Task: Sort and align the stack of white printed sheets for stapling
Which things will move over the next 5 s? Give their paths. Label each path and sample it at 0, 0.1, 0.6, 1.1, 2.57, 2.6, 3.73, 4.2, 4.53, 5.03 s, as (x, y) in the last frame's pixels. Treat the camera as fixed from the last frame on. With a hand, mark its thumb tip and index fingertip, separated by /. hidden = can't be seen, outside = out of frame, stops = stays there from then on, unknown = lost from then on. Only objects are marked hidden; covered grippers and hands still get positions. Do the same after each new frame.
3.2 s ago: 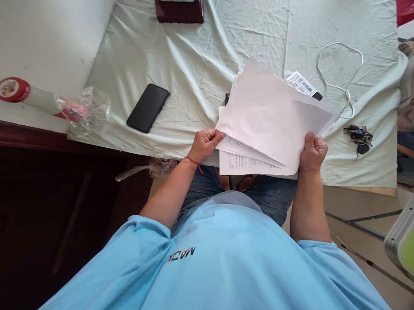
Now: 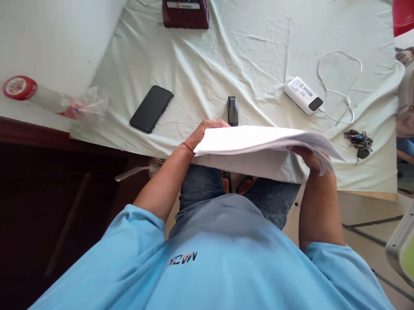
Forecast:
stack of white printed sheets: (265, 141) (275, 133) (267, 126) (264, 145) (267, 154) (268, 153) (262, 154) (264, 150) (262, 149) (258, 148)
left hand: (230, 138)/(230, 135) (231, 142)/(229, 134) (229, 126)/(230, 129) (230, 128)/(226, 142) (226, 127)/(227, 125) (227, 127)/(227, 126) (223, 120)/(222, 109) (228, 122)/(237, 109) (204, 142)/(211, 133) (201, 145)/(209, 137)
right hand: (287, 145)/(290, 138) (288, 142)/(293, 137) (290, 137)/(298, 131) (293, 147)/(293, 148) (303, 142)/(303, 149) (304, 142)/(303, 149) (306, 144)/(299, 151) (308, 140)/(299, 147) (304, 143)/(296, 152) (301, 144)/(295, 152)

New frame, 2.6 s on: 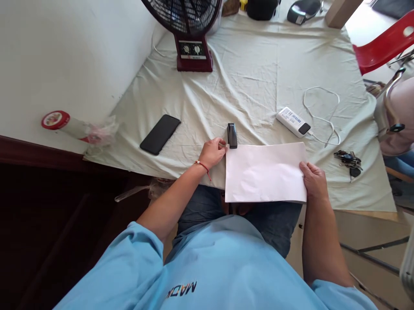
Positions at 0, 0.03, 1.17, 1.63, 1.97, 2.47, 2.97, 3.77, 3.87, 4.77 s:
stack of white printed sheets: (265, 173) (266, 172) (261, 173) (262, 169) (261, 168) (257, 167) (258, 168) (257, 173) (257, 174) (274, 173)
left hand: (227, 149)/(227, 147) (227, 149)/(227, 148) (224, 143)/(223, 133) (228, 144)/(236, 133) (206, 162)/(213, 154) (203, 166)/(210, 158) (204, 162)/(208, 158) (227, 145)/(236, 141) (228, 145)/(237, 141) (206, 166)/(212, 164)
right hand: (298, 162)/(298, 168) (298, 162)/(299, 168) (301, 164)/(295, 170) (301, 160)/(294, 166) (298, 163)/(292, 171) (297, 164)/(292, 171) (295, 166)/(292, 171) (295, 169)/(292, 177) (295, 169)/(293, 178) (314, 170)/(312, 180)

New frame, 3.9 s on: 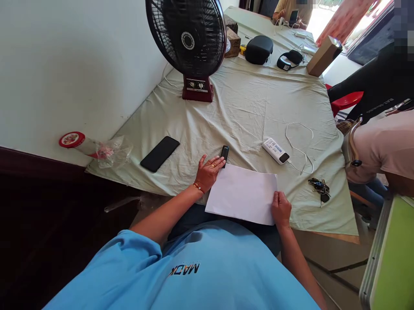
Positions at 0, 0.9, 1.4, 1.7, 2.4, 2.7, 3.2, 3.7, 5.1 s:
stack of white printed sheets: (243, 194) (258, 194) (252, 191) (251, 190) (248, 195) (253, 194) (252, 191) stops
left hand: (219, 167)/(227, 163) (198, 185)/(204, 183) (222, 203)/(227, 194) (202, 182)/(198, 198) (222, 185)/(226, 186) (220, 188)/(227, 184) (221, 189)/(228, 184) (220, 190)/(228, 185) (216, 186)/(222, 180)
right hand: (276, 192)/(274, 199) (291, 195)/(289, 202) (292, 197)/(295, 194) (314, 192)/(309, 194) (259, 181)/(255, 186) (248, 184)/(244, 177) (247, 176)/(248, 166) (231, 178)/(234, 167) (228, 178)/(230, 167)

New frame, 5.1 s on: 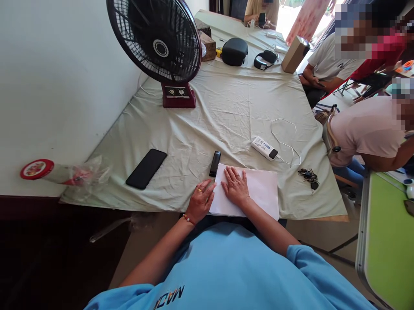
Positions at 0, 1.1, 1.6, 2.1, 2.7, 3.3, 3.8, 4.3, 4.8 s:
left hand: (211, 193)/(217, 185) (216, 195)/(222, 190) (218, 187)/(223, 177) (218, 186)/(219, 172) (214, 203)/(218, 176) (218, 207)/(222, 176) (218, 206)/(222, 176) (213, 189)/(225, 180) (221, 186)/(225, 176)
right hand: (223, 182)/(223, 171) (223, 183)/(222, 172) (224, 182)/(220, 172) (224, 181)/(220, 171) (223, 181)/(220, 171) (255, 192)/(254, 182) (254, 191)/(255, 182) (250, 189)/(249, 179) (247, 190)/(247, 179)

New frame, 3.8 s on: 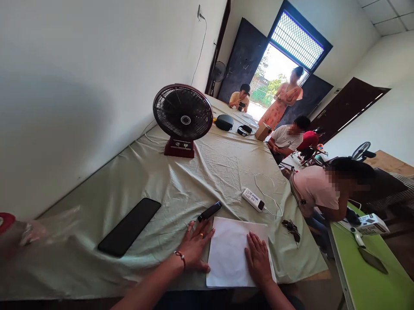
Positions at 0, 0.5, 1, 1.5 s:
left hand: (212, 274)/(215, 230) (205, 250)/(218, 235) (213, 244)/(217, 231) (216, 244)/(220, 231)

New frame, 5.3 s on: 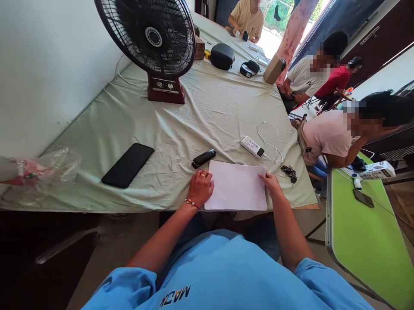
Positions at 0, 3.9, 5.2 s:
stack of white printed sheets: (237, 186) (233, 190) (229, 190)
left hand: (211, 181)/(213, 179) (206, 189)/(202, 199) (198, 169)/(202, 163)

